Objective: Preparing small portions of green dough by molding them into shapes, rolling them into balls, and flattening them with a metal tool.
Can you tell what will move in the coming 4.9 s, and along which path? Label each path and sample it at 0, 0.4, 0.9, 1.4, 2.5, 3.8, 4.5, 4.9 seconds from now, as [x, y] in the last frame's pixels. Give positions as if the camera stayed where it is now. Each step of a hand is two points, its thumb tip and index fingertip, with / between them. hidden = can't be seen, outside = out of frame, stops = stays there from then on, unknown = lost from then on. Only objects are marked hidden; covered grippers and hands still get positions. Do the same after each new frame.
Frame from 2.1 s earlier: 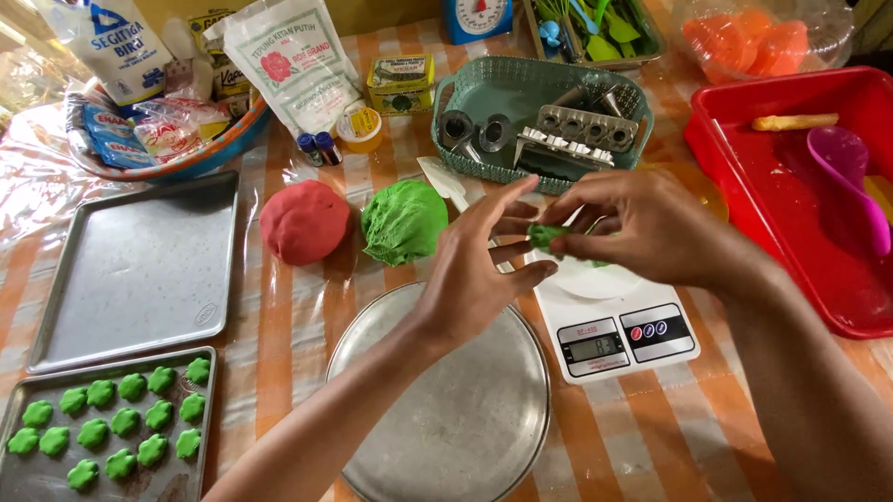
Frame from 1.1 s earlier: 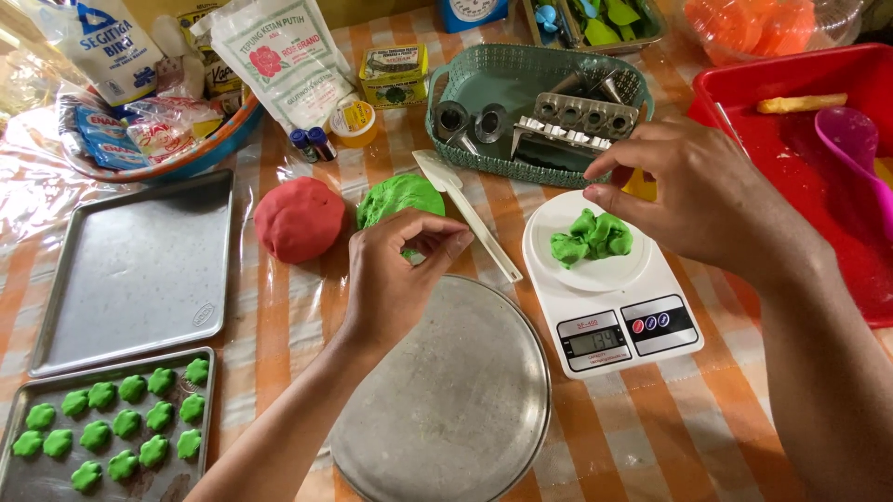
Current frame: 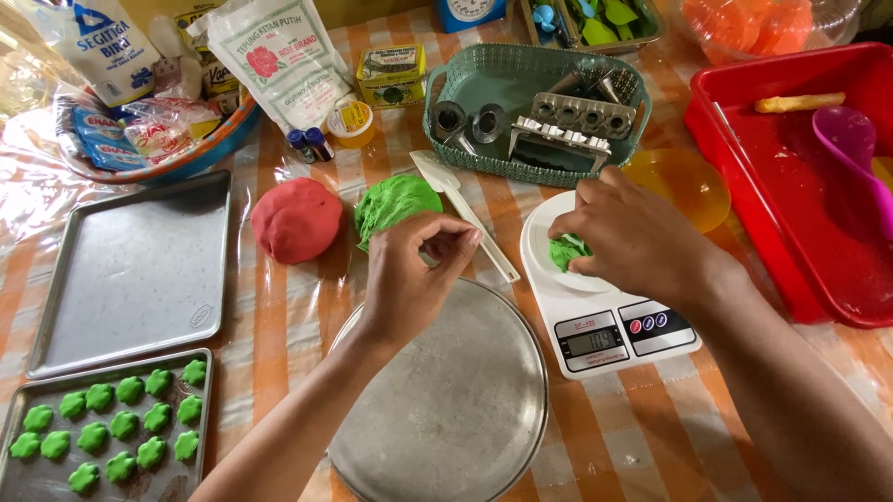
small green dough portion: [567, 251] [555, 234] [551, 237] [565, 243] [583, 234] [582, 250] stops
left hand: [478, 233]/[478, 239] [545, 263]/[534, 217] [538, 243]/[544, 229] [438, 174]/[437, 156] [434, 184]/[436, 180] [457, 189]/[426, 228] [462, 200]/[427, 241] [454, 195]/[421, 237]
right hand: [573, 268]/[553, 234] [544, 241]/[555, 228] [540, 244]/[556, 236] [572, 254]/[567, 245] [564, 248]/[571, 246] [588, 181]/[591, 186] [591, 210]/[606, 200] [592, 210]/[607, 198]

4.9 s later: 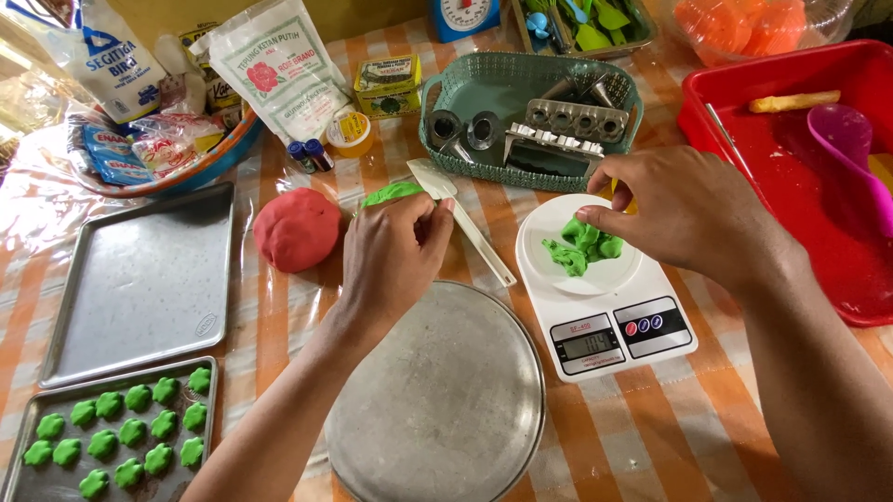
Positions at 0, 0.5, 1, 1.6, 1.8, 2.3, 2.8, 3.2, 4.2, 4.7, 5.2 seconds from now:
small green dough portion: [573, 252] [572, 253] [557, 249] [561, 256] [560, 241] [569, 263] [569, 263] [569, 263] [570, 229] [370, 218] [346, 262]
left hand: [446, 201]/[413, 243] [498, 262]/[501, 257] [544, 261]/[549, 244] [462, 214]/[467, 231] [394, 198]/[404, 193] [388, 190]/[392, 167] [423, 193]/[428, 194] [448, 200]/[454, 202] [520, 245]/[503, 194] [399, 182]/[422, 235] [253, 227]/[297, 155]
right hand: [582, 212]/[597, 201] [586, 243]/[595, 242] [543, 259]/[572, 257] [542, 262]/[574, 267] [543, 248]/[558, 248] [576, 199]/[583, 178] [597, 186]/[608, 187] [584, 213]/[597, 190] [559, 247]/[577, 237] [460, 224]/[471, 224] [336, 273]/[289, 176]

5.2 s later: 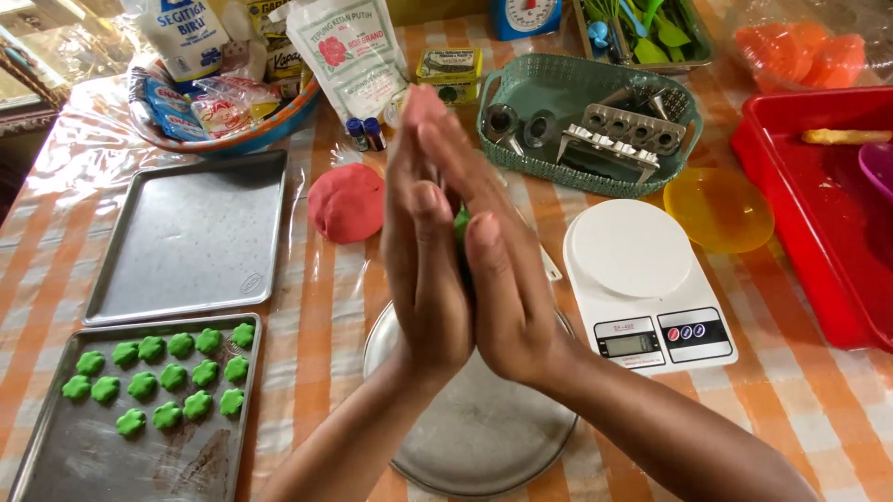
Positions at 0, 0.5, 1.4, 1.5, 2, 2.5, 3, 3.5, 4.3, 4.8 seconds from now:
small green dough portion: [462, 226] [477, 196] [452, 266] [437, 267] [519, 239] [524, 220] [509, 221] [511, 229] [481, 255] [483, 262]
left hand: [397, 179]/[425, 120] [509, 217]/[501, 132] [402, 199]/[383, 101] [338, 179]/[334, 82] [516, 253]/[494, 139] [423, 190]/[424, 109] [412, 183]/[427, 114] [498, 231]/[496, 170] [407, 210]/[423, 135] [405, 219]/[426, 137]
right hand: [480, 228]/[428, 137] [500, 207]/[469, 160] [464, 298]/[435, 182] [452, 306]/[432, 196] [635, 174]/[567, 84] [569, 219]/[528, 122] [546, 185]/[518, 94] [540, 199]/[530, 91] [504, 248]/[469, 145] [513, 235]/[469, 135]

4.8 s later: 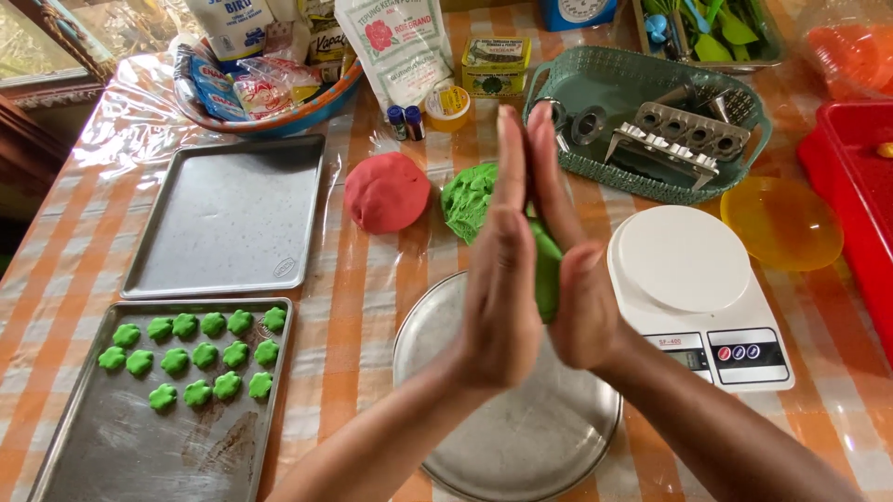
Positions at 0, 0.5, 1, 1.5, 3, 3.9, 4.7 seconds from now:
small green dough portion: [546, 268] [557, 264] [557, 271] [562, 306] [577, 270] [564, 302] [551, 293]
left hand: [472, 217]/[491, 129] [522, 220]/[525, 112] [554, 256]/[563, 159] [461, 221]/[512, 116] [547, 233]/[551, 123] [533, 255]/[547, 124] [514, 255]/[530, 125]
right hand: [593, 243]/[543, 130] [597, 264]/[553, 133] [604, 258]/[532, 153] [631, 337]/[545, 159] [598, 265]/[546, 124] [615, 330]/[550, 172] [590, 380]/[578, 183]

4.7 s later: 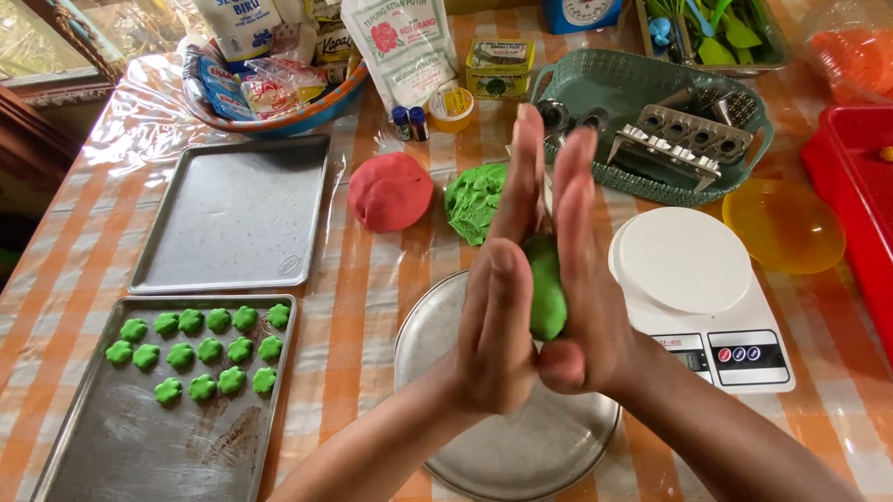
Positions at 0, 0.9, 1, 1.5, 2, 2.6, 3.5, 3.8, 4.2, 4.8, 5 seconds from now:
small green dough portion: [546, 289] [517, 287] [570, 284] [580, 286] [577, 275] [549, 299] [577, 278] [571, 288] [548, 276] [566, 272] [558, 283]
left hand: [509, 251]/[526, 125] [469, 232]/[481, 118] [542, 267]/[534, 154] [553, 268]/[548, 163] [549, 243]/[558, 171] [536, 231]/[585, 187] [549, 248]/[570, 174] [535, 275]/[547, 149] [510, 244]/[524, 147] [543, 260]/[522, 163] [509, 232]/[526, 147]
right hand: [583, 375]/[573, 182] [560, 337]/[518, 170] [621, 274]/[548, 127] [605, 342]/[561, 138] [637, 272]/[574, 100] [591, 395]/[568, 181] [611, 369]/[621, 133] [637, 321]/[576, 92] [574, 331]/[535, 172] [622, 333]/[590, 119] [552, 435]/[525, 207]

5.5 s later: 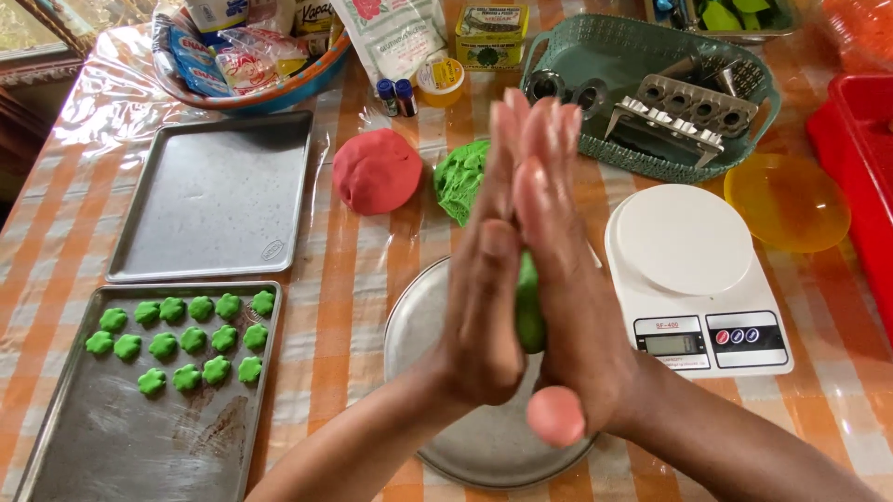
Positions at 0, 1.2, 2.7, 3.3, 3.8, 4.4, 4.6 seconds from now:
small green dough portion: [529, 301] [577, 270] [572, 285] [586, 263] [592, 295] [554, 307] [518, 285]
left hand: [497, 230]/[504, 113] [550, 252]/[542, 146] [541, 264]/[544, 138] [558, 246]/[554, 145] [557, 257]/[566, 159] [519, 244]/[539, 154] [428, 218]/[474, 97]
right hand: [596, 348]/[531, 143] [670, 272]/[586, 63] [640, 276]/[562, 85] [700, 267]/[618, 35] [727, 334]/[657, 41] [613, 453]/[563, 169] [570, 327]/[527, 136]

